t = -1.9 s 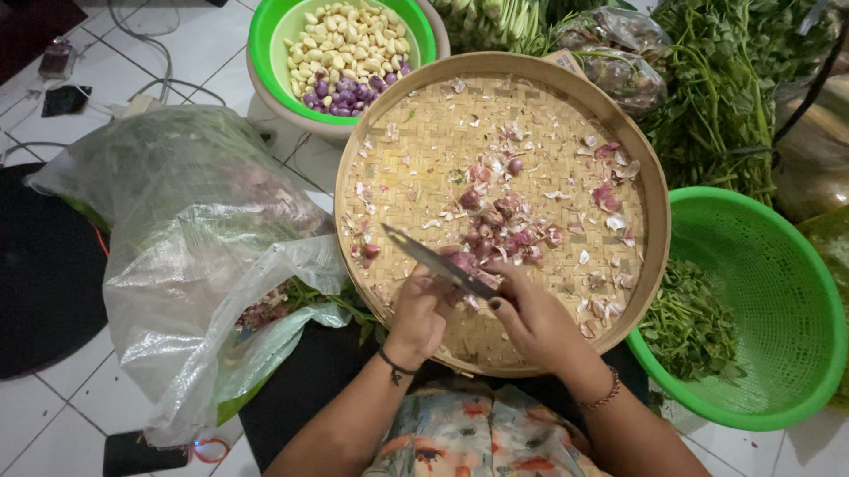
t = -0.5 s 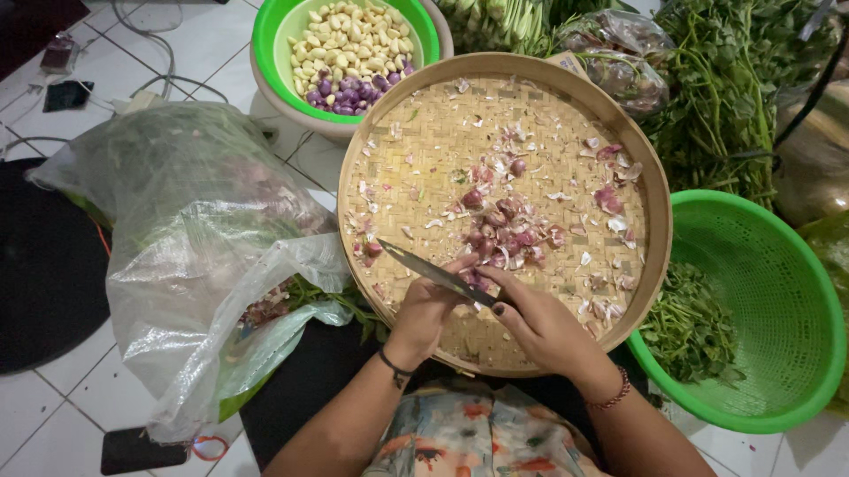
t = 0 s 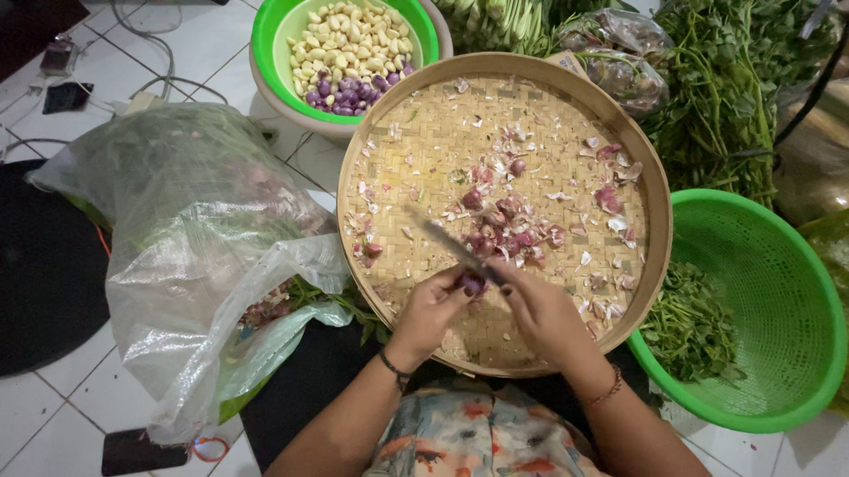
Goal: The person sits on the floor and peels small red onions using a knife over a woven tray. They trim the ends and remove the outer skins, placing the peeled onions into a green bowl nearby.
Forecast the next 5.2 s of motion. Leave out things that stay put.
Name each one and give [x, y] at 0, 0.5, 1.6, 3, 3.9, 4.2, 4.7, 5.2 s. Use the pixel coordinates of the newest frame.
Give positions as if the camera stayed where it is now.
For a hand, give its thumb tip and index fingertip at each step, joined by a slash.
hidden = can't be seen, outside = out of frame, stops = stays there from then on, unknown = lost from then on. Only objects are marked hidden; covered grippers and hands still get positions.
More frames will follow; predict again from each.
kitchen knife: [470, 258] [454, 273] [454, 268] [467, 257] [473, 246] [469, 258] [458, 271] [488, 231]
small red onion: [472, 284] [469, 268] [465, 266] [475, 282] [472, 277] [469, 275] [469, 268] [456, 244]
left hand: [472, 290]/[481, 266] [456, 282]/[459, 257] [459, 275]/[461, 256] [469, 280]/[478, 268] [464, 279]/[469, 259] [464, 281]/[472, 265] [464, 278]/[474, 269] [458, 249]/[463, 227]
right hand: [509, 295]/[494, 265] [496, 305]/[492, 268] [491, 302]/[486, 265] [503, 292]/[492, 263] [511, 289]/[495, 259] [500, 291]/[491, 261] [493, 303]/[486, 264] [527, 275]/[511, 242]

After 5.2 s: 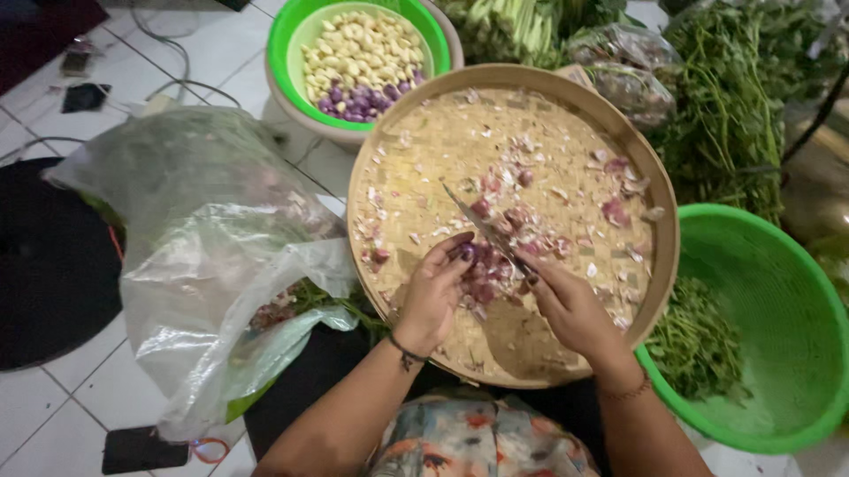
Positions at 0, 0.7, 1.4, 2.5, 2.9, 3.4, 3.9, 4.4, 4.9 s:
kitchen knife: [497, 240] [522, 242] [545, 236] [462, 261] [472, 255] [494, 253] [500, 240] [463, 277] [478, 258]
small red onion: [480, 209] [480, 209] [486, 192] [463, 277] [471, 278] [482, 280] [483, 278] [468, 287] [484, 282]
left hand: [467, 256]/[473, 234] [356, 106]/[367, 98] [488, 203]/[493, 185] [470, 281]/[471, 266] [476, 285]/[478, 266] [477, 286]/[483, 264] [484, 287]/[488, 260] [479, 294]/[485, 264] [480, 290]/[489, 276]
right hand: [535, 284]/[520, 251] [546, 277]/[533, 250] [566, 273]/[551, 247] [485, 301]/[489, 268] [492, 296]/[496, 266] [517, 287]/[501, 287] [517, 274]/[510, 266] [499, 309]/[498, 273] [512, 302]/[503, 278]

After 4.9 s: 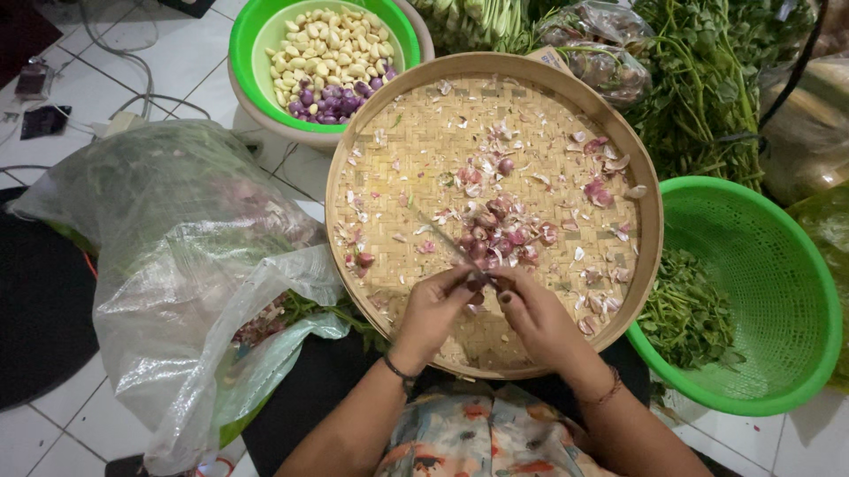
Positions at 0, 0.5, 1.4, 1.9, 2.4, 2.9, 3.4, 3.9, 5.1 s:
kitchen knife: [464, 256] [454, 278] [455, 275] [487, 244] [458, 269] [462, 252] [498, 238] [464, 271] [457, 272]
right hand: [503, 297]/[491, 273] [494, 308]/[490, 277] [500, 307]/[493, 273] [517, 278]/[503, 260] [495, 304]/[489, 266] [498, 291]/[489, 272] [524, 269]/[512, 248] [506, 306]/[494, 267] [491, 304]/[490, 267]

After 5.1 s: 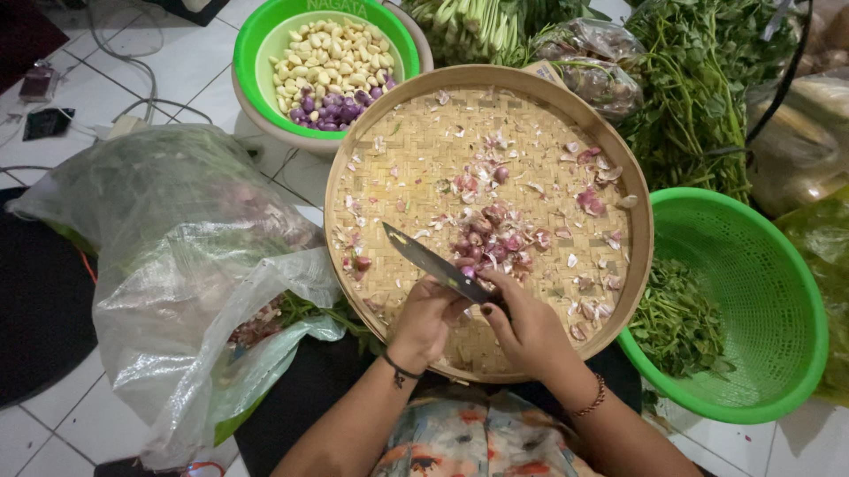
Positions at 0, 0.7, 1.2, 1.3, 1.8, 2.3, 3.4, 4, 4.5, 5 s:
kitchen knife: [452, 276] [454, 269] [497, 245] [483, 257] [450, 280] [453, 277] [476, 255] [487, 260] [449, 286] [450, 280]
right hand: [486, 308]/[486, 271] [487, 303]/[486, 270] [521, 273]/[506, 252] [511, 289]/[500, 275] [489, 311]/[486, 275] [495, 311]/[487, 276] [506, 289]/[488, 270] [505, 284]/[490, 262] [491, 317]/[485, 276] [493, 311]/[483, 276]

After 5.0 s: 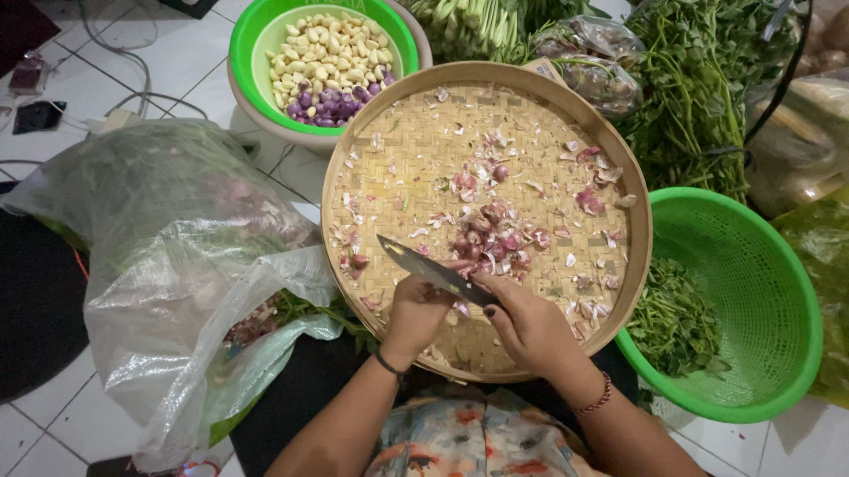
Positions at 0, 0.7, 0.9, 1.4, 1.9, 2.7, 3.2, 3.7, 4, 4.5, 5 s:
kitchen knife: [448, 278] [453, 267] [473, 251] [458, 263] [467, 254] [439, 271] [444, 273] [447, 271] [458, 262] [460, 262] [470, 259]
small red onion: [459, 278] [453, 280] [463, 278] [457, 276] [452, 273] [441, 282] [455, 282] [455, 284] [459, 282] stops
left hand: [462, 288]/[469, 265] [460, 286]/[461, 269] [459, 284]/[463, 262] [455, 286]/[460, 265] [455, 280]/[455, 262] [454, 284]/[450, 261] [460, 288]/[459, 270] [461, 291]/[462, 274] [460, 290]/[461, 271] [458, 289]/[456, 265] [454, 285]/[457, 259]
right hand: [491, 309]/[481, 274] [494, 304]/[483, 267] [504, 288]/[487, 265] [490, 297]/[478, 260] [491, 276]/[470, 256] [481, 301]/[471, 264] [487, 308]/[478, 275] [490, 306]/[480, 273] [490, 299]/[474, 277] [494, 296]/[478, 273] [501, 293]/[485, 276]

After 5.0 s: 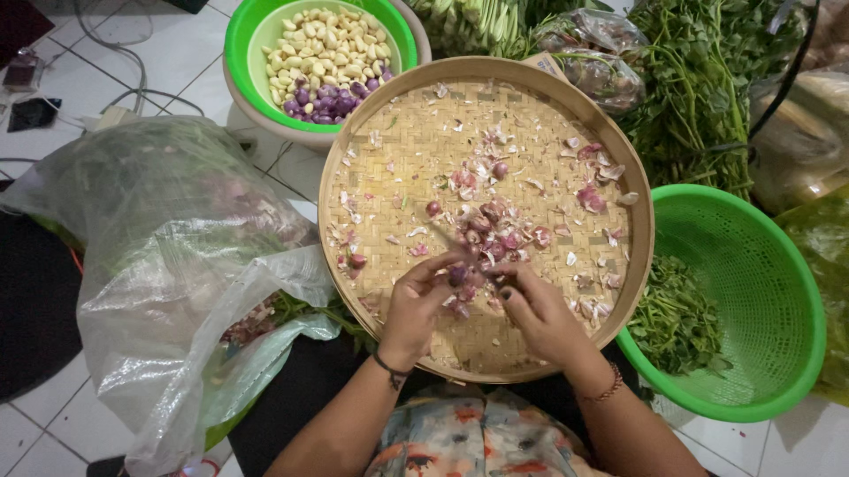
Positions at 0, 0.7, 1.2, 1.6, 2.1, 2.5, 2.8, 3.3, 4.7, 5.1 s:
kitchen knife: [470, 257] [474, 239] [495, 242] [462, 249] [485, 237] [469, 237] [491, 226] [508, 218] [448, 257] [464, 255]
small red onion: [459, 274] [463, 274] [445, 258] [457, 258] [456, 249] [460, 250] [445, 240] hidden hidden hidden
small red onion: [434, 208] [434, 208] [434, 208] [434, 208] [434, 208] [434, 208] [434, 208] [434, 208] [450, 269] [455, 272]
left hand: [454, 283]/[457, 257] [453, 287]/[459, 256] [441, 270]/[445, 249] [447, 269]/[448, 248] [450, 257]/[452, 238] [458, 256]/[459, 241] [444, 244]/[444, 229] [344, 66]/[343, 67] [448, 274]/[453, 256] [451, 273]/[457, 261]
right hand: [502, 292]/[485, 274] [508, 284]/[490, 257] [519, 278]/[502, 253] [491, 284]/[472, 254] [510, 272]/[494, 246] [495, 273]/[478, 248] [515, 263]/[499, 240] [535, 256]/[517, 242] [482, 295]/[468, 262] [492, 287]/[473, 264]

